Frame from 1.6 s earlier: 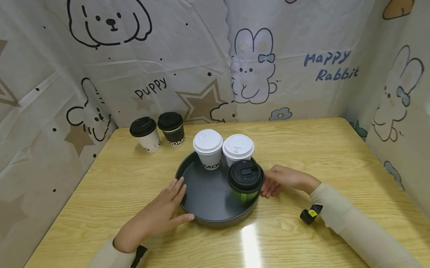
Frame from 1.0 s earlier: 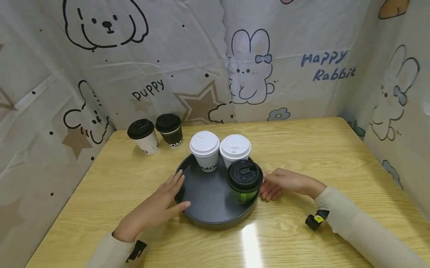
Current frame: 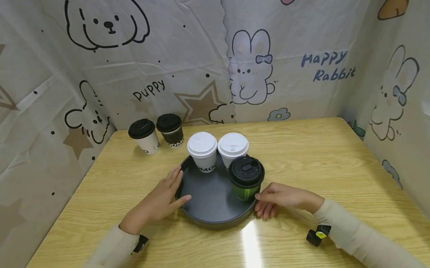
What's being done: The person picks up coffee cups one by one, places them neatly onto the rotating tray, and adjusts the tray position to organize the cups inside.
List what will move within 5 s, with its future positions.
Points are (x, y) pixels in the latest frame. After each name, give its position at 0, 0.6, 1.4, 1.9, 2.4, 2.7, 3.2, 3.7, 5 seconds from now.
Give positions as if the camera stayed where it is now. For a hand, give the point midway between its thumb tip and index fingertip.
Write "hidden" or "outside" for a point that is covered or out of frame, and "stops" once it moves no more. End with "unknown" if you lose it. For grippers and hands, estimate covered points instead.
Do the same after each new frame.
white coffee cup with black lid: (144, 136) (144, 136) (144, 136) (144, 136) (144, 136) (145, 136) (146, 136) (145, 137) (155, 154)
right hand: (250, 202) (254, 188) stops

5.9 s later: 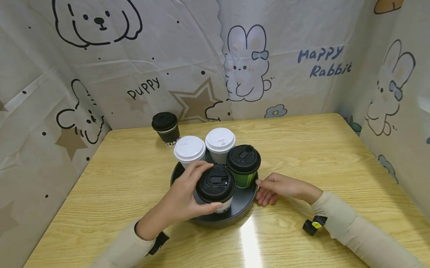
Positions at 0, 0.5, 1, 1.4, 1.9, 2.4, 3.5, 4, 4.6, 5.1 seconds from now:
white coffee cup with black lid: (217, 190) (228, 194) (229, 194) (229, 194) (228, 194) (228, 194) (233, 191) (242, 181) stops
left hand: (213, 182) (225, 186) (226, 187) (226, 187) (201, 177) (178, 181) unknown
right hand: (251, 189) (251, 189) (251, 189) (251, 189) (251, 191) (250, 195) (250, 196) (253, 180) (254, 184) (246, 206)

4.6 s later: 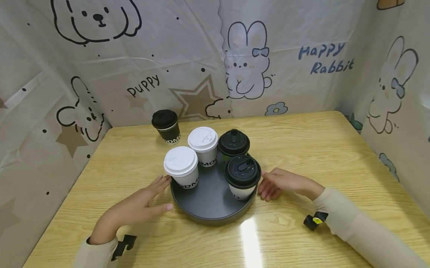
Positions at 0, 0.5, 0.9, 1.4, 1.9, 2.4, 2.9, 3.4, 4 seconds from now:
white coffee cup with black lid: (243, 177) (242, 177) (243, 176) (244, 166) (244, 163) (243, 163) (242, 158) stops
right hand: (254, 182) (246, 204) (245, 204) (251, 190) (251, 188) (248, 195) (251, 189) stops

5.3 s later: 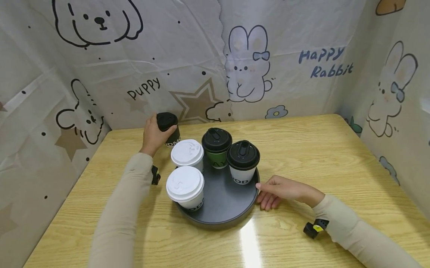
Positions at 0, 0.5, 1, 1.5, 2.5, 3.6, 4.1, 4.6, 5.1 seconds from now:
black coffee cup with black lid: (169, 130) (166, 130) (157, 140) (148, 153) (151, 137) (229, 190) (227, 191) (226, 189) hidden
left hand: (163, 120) (160, 120) (151, 128) (144, 140) (145, 129) (227, 183) stops

